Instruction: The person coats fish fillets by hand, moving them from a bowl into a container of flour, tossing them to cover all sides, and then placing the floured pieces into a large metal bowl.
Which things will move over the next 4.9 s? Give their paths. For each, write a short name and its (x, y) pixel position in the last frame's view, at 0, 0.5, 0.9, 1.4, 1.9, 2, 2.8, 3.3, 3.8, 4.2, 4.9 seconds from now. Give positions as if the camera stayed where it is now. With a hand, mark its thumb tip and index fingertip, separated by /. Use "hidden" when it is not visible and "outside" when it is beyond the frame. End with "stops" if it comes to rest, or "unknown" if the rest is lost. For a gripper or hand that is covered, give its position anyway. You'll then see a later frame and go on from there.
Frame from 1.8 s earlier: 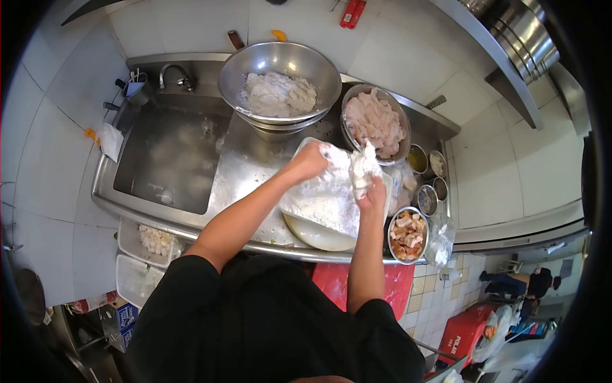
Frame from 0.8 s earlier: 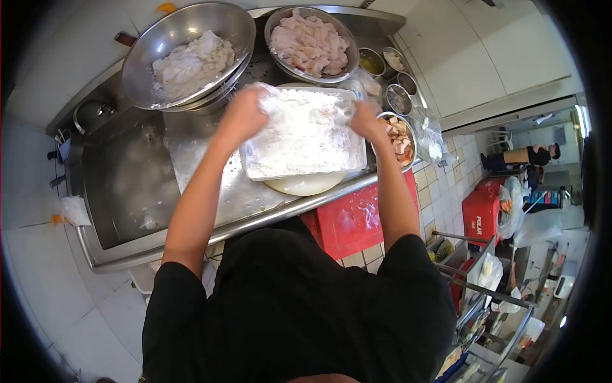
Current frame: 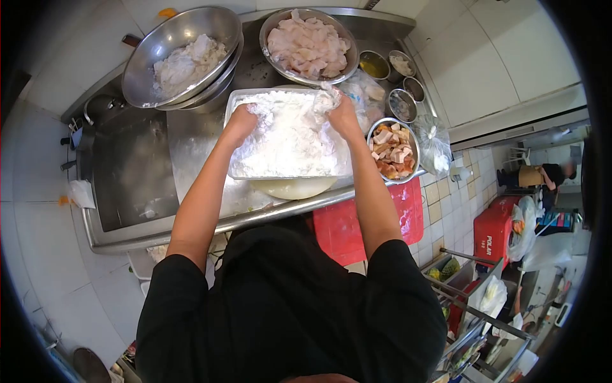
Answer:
handful of floured fish fillets: hidden hidden (283, 110) (289, 114) (287, 118) (294, 111) (316, 106) (205, 28) (183, 61) hidden hidden
left hand: (258, 117)/(263, 110) (260, 121)/(265, 113) (273, 116)/(278, 105) (276, 117)/(279, 108) (277, 120)/(273, 110) (286, 112)/(284, 104) (278, 109)/(284, 104) (203, 107)/(209, 110) (230, 138)/(231, 129) (293, 143)/(298, 128) (261, 124)/(263, 115)
right hand: (328, 107)/(327, 92) (315, 115)/(322, 106) (295, 120)/(297, 107) (301, 123)/(297, 108) (302, 126)/(304, 112) (303, 122)/(300, 111) (320, 102)/(313, 93) (212, 33)/(207, 21) (269, 69)/(271, 53) (313, 143)/(313, 121) (334, 132)/(333, 118)

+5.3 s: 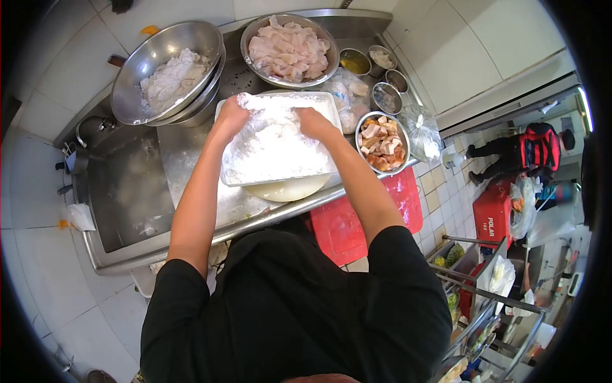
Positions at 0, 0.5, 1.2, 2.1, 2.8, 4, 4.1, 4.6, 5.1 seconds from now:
handful of floured fish fillets: hidden hidden (305, 132) (158, 77) (172, 71) hidden hidden hidden hidden
floured fish fillet: hidden hidden hidden hidden (265, 146) (168, 34) (154, 58) (167, 70) hidden
left hand: (256, 110)/(254, 107) (286, 122)/(288, 121) (271, 119)/(278, 114) (190, 174)/(189, 160) (248, 151)/(251, 138) (225, 149)/(225, 139) (223, 153)/(224, 140) (230, 150)/(230, 141) (243, 142)/(245, 131)
right hand: (305, 121)/(297, 108) (314, 148)/(314, 144) (314, 121)/(307, 118) (161, 63)/(158, 53) (281, 148)/(268, 128) (175, 34)/(171, 22) (172, 56)/(163, 47) (293, 146)/(295, 121) (293, 146)/(295, 128)

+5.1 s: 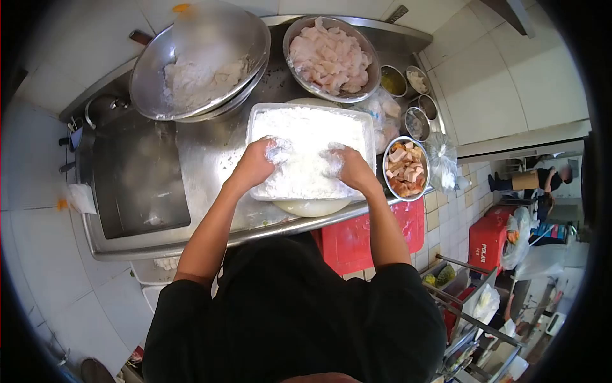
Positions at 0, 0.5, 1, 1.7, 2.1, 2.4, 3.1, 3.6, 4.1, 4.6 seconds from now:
large bunch of fish fillets: (329, 57) (337, 54) (330, 55) (339, 46) (349, 32) (358, 65) (316, 158) (308, 166) stops
left hand: (282, 158)/(284, 146) (331, 57)/(318, 47) (325, 51)/(317, 51) (338, 28)/(335, 33) (352, 8)/(347, 11) (357, 46)/(350, 44) (294, 160)/(297, 149) (266, 163)/(273, 145) (252, 130)/(249, 122) (248, 138)/(247, 141)
right hand: (330, 167)/(333, 148) (364, 63)/(370, 58) (344, 60)/(338, 59) (354, 31)/(346, 28) (368, 15)/(362, 11) (375, 53)/(365, 46) (330, 149)/(334, 135) (349, 163)/(345, 142) (362, 168)/(360, 148) (377, 192)/(378, 181)

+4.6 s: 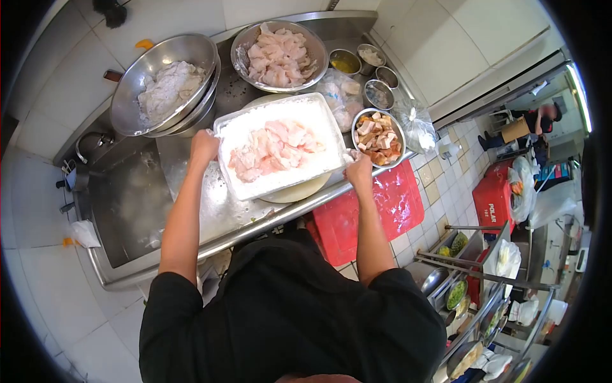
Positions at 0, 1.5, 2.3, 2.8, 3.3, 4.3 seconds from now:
rectangular plastic container of flour: (280, 146) (295, 155) stops
large bunch of fish fillets: (275, 148) (281, 160) (287, 160) (281, 163) (283, 154) (292, 147)
left hand: (216, 140)/(216, 143) (269, 156)/(269, 146) (285, 156)/(292, 135) (267, 165)/(274, 143) (274, 152)/(276, 148) (287, 130)/(289, 121)
right hand: (349, 163)/(347, 153) (304, 170)/(318, 165) (285, 171)/(306, 150) (285, 184)/(310, 160) (299, 156)/(311, 141) (309, 145)/(321, 129)

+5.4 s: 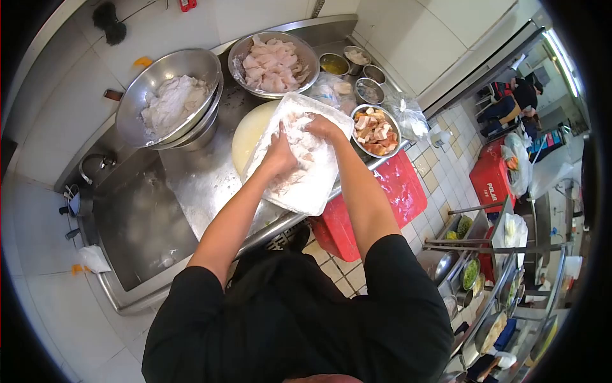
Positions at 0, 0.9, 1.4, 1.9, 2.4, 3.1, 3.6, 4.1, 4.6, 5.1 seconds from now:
left hand: (296, 162)/(278, 124) (308, 126)/(307, 130) (290, 119)/(293, 122) (296, 140)/(293, 115) (307, 123)/(303, 120) (293, 109)/(294, 108) (282, 153)/(278, 138) (288, 139)/(291, 129) (296, 172)/(290, 142) (293, 142)/(293, 122)
right hand: (300, 129)/(303, 119) (293, 153)/(319, 129) (317, 119)/(315, 112) (303, 129)/(306, 119) (311, 161)/(324, 133) (312, 123)/(321, 111) (304, 161)/(313, 138) (305, 149)/(313, 126) (293, 184)/(310, 156) (312, 161)/(322, 133)

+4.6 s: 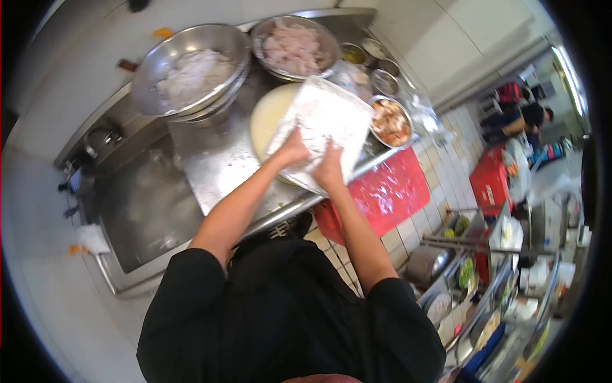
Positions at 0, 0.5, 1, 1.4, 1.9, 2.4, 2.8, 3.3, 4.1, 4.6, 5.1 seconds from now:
large bunch of fish fillets: (314, 141) (316, 139) (324, 125) (318, 141) (319, 142) (319, 142) (304, 142) (314, 142) (315, 136) (322, 134) (320, 138)
left hand: (322, 152)/(315, 123) (313, 125)/(314, 105) (324, 102)/(326, 103) (325, 116)/(323, 114) (315, 118)/(311, 108) (325, 159)/(330, 153) (283, 110)/(285, 106) (302, 118)/(303, 110) (291, 107)/(287, 107) (299, 122)/(297, 116) (319, 114)/(322, 105)
right hand: (313, 165)/(332, 139) (334, 144)/(344, 118) (338, 119)/(349, 104) (326, 147)/(341, 119) (346, 131)/(348, 121) (355, 126)/(357, 119) (325, 134)/(328, 128) (344, 135)/(339, 128) (362, 103)/(365, 96) (350, 118)/(352, 108) (333, 124)/(319, 119)

